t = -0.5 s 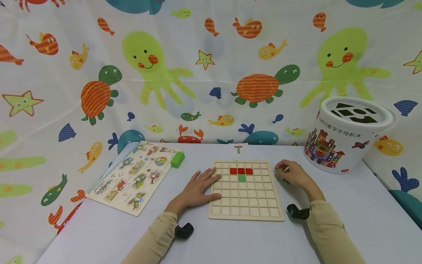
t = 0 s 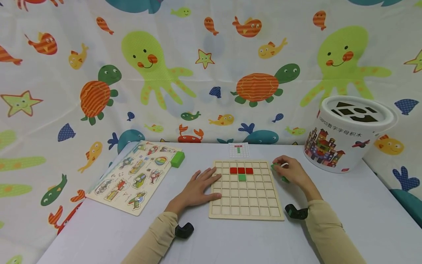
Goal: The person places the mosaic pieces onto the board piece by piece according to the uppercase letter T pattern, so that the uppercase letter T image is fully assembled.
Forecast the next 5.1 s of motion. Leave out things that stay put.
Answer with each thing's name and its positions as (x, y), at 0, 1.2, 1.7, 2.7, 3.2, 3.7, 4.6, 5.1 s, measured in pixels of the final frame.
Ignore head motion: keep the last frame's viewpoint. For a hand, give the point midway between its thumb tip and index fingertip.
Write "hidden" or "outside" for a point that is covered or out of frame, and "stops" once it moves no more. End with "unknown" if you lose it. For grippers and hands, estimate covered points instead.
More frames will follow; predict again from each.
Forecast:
green square mosaic tile: (273, 166) (258, 171) (252, 174) (244, 184) stops
right hand: (272, 165) (256, 170) (251, 173) (242, 182) (241, 183) (241, 183) (276, 175) (280, 179)

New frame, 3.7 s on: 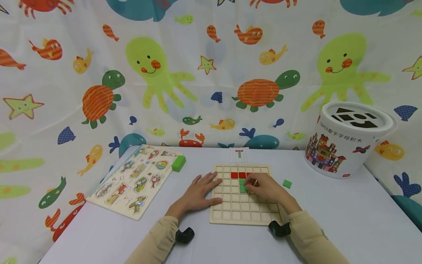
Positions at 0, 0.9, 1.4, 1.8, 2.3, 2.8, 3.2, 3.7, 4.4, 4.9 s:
green square mosaic tile: (287, 184) (287, 184) (286, 183) (286, 182) (284, 178) (282, 175) (278, 174) (274, 173) (268, 176) (265, 180)
right hand: (242, 187) (277, 180) (281, 184) (282, 185) (281, 181) (279, 178) (275, 175) (272, 173) (266, 175) (262, 177)

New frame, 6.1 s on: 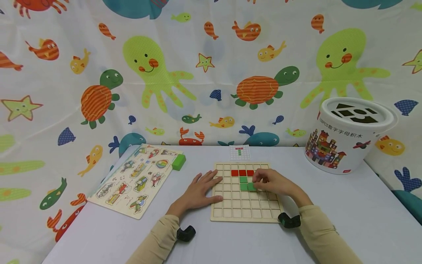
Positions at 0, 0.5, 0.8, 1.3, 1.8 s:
green square mosaic tile: (252, 187) (248, 192) stops
right hand: (250, 185) (246, 191) stops

